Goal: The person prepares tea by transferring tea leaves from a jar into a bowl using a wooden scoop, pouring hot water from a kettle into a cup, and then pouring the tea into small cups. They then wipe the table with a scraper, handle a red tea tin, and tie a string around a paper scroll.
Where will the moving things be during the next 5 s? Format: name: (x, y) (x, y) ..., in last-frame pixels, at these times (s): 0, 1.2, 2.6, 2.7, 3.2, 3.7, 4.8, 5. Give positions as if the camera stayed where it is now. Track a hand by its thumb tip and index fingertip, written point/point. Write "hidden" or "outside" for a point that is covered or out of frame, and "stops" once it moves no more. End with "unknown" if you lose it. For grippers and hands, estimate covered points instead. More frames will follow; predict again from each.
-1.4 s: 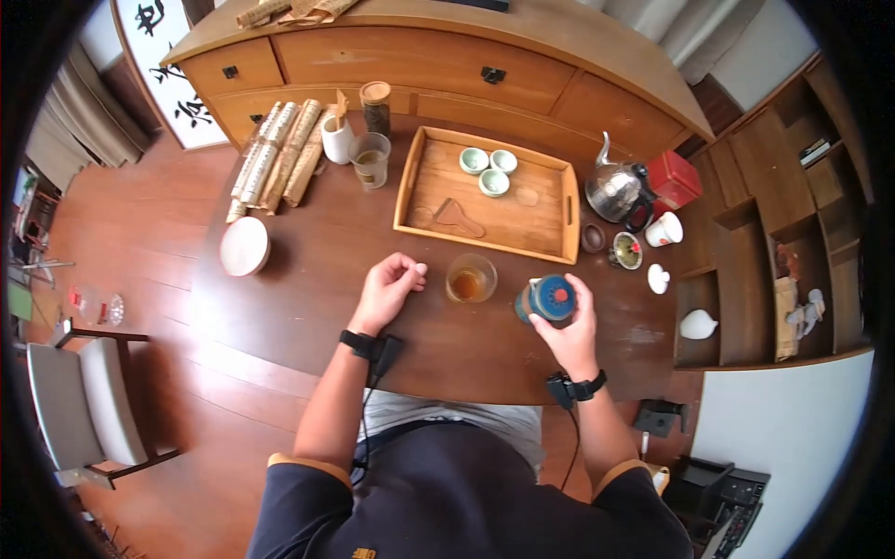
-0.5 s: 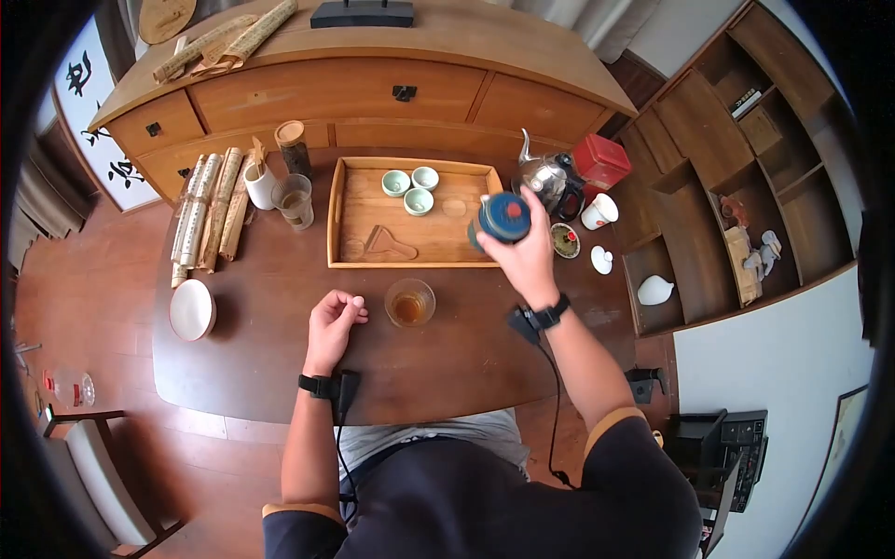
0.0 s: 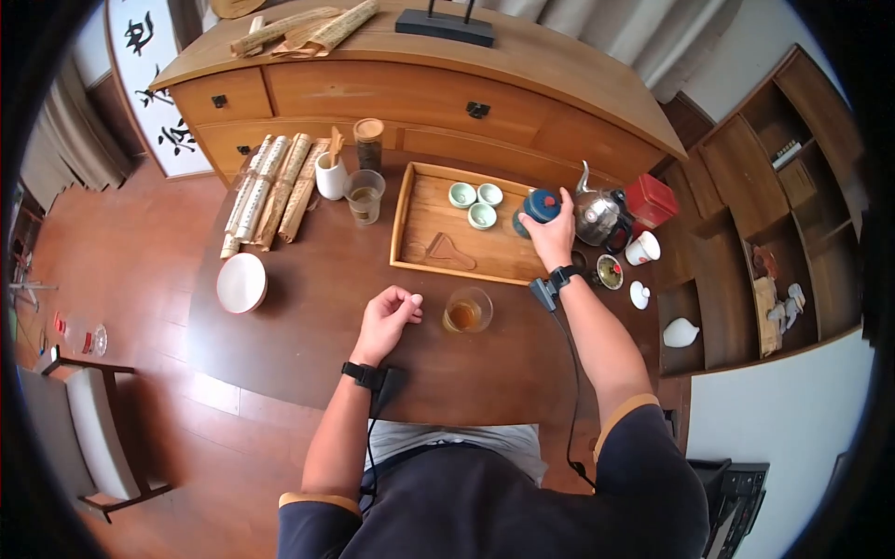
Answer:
glass pitcher of amber tea: (467, 310) (463, 309) (434, 175) stops
small wooden scraper: (447, 252) (447, 252) (447, 252) (447, 252) (456, 240) (476, 250) (574, 337) (589, 352)
left hand: (416, 296)/(414, 304) (416, 299)/(415, 306) (407, 296)/(409, 304) (403, 294)/(409, 303) (294, 328)/(313, 325) (277, 343)/(291, 338) (310, 335)/(315, 336) (312, 336)/(315, 335)
right hand: (523, 216)/(565, 189) (458, 330)/(473, 263) (437, 206)/(455, 196) (449, 242)/(464, 239) (462, 261)/(474, 262) (460, 253)/(465, 253) (677, 393)/(677, 404) (603, 358)/(601, 367)

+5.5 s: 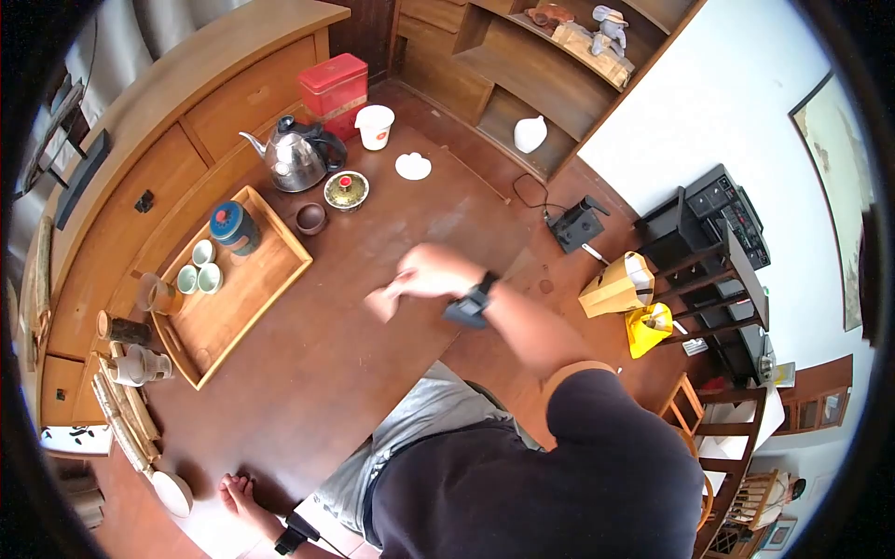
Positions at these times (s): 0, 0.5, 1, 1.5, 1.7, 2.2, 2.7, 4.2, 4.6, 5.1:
small wooden scraper: (385, 300) (459, 204) (410, 192) (458, 210) (480, 219) (200, 408) stops
left hand: (224, 480)/(227, 477) (223, 470)/(228, 471) (224, 475)/(229, 475) (225, 476)/(230, 473) (222, 476)/(228, 471) (214, 484)/(236, 486) (197, 482)/(195, 435) (193, 425)/(208, 423) (208, 426)/(218, 421) (197, 439)/(206, 431)
right hand: (395, 290)/(416, 286) (470, 200)/(483, 215) (425, 187)/(440, 199) (567, 220)/(583, 228) (494, 218)/(500, 232) (204, 409)/(214, 419) (234, 409)/(232, 402) (311, 341)/(315, 350) (319, 324)/(300, 335) (320, 327)/(299, 342)

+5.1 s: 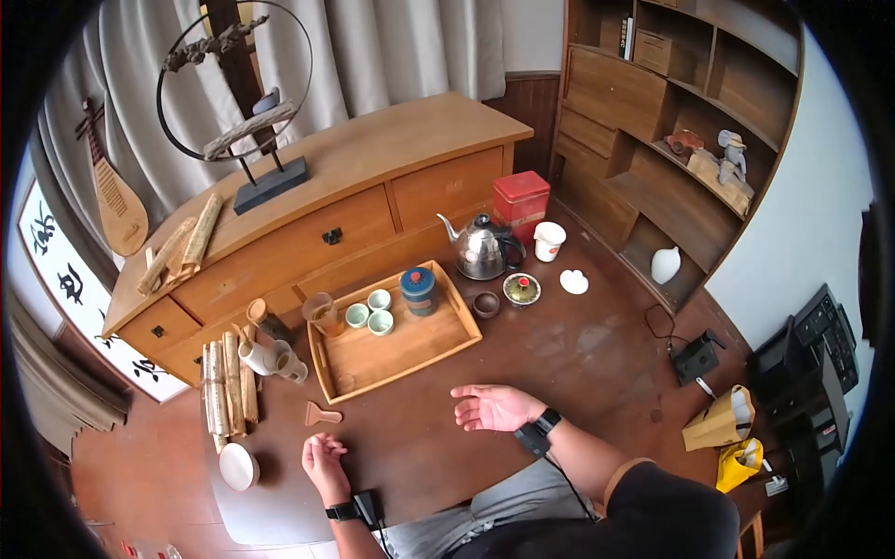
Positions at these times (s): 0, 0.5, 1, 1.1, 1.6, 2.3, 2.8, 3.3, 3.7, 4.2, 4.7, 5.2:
red tea tin: (520, 204) (520, 204) (520, 204) (520, 204) (520, 204) (520, 204) (520, 204) (515, 204) (515, 193) (503, 198) (403, 391) (409, 406)
left hand: (311, 437)/(324, 436) (316, 440)/(327, 440) (315, 439)/(327, 440) (315, 439)/(327, 440) (315, 440)/(327, 440) (315, 440)/(327, 440) (315, 439)/(328, 440) (316, 437)/(328, 440) (316, 437)/(329, 439) (322, 435)/(329, 427) (436, 459)/(363, 404) (407, 460)/(367, 410)
right hand: (479, 389)/(456, 396) (478, 391)/(456, 397) (476, 392)/(456, 397) (476, 392)/(456, 398) (476, 392)/(458, 398) (477, 393)/(458, 398) (527, 194)/(557, 172) (501, 208)/(533, 165) (505, 187)/(538, 150) (497, 186)/(535, 120) (391, 399)/(408, 311) (432, 376)/(426, 349)

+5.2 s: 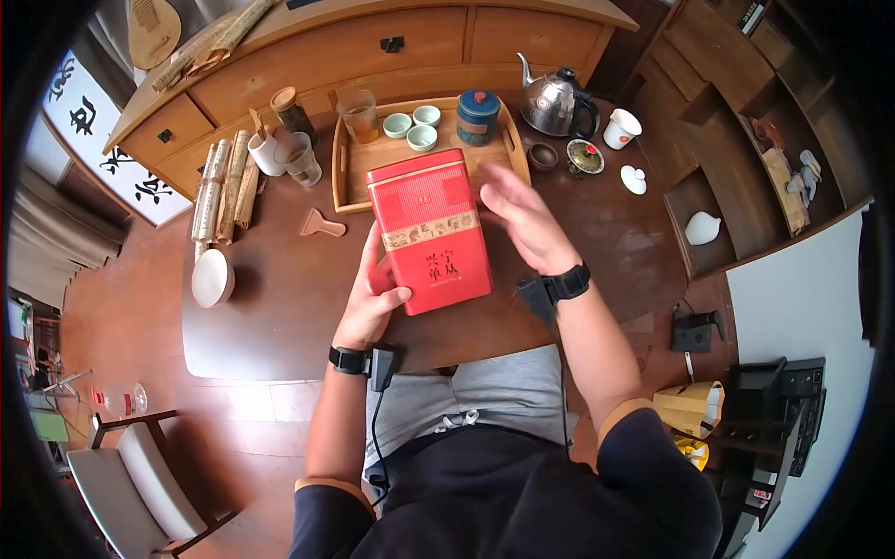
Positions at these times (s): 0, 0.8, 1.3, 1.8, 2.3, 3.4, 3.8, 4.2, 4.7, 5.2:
left hand: (414, 291)/(382, 220) (413, 296)/(401, 230) stops
right hand: (482, 189)/(476, 166) (486, 221)/(451, 200) (487, 224)/(447, 204) (484, 215)/(446, 208) stops

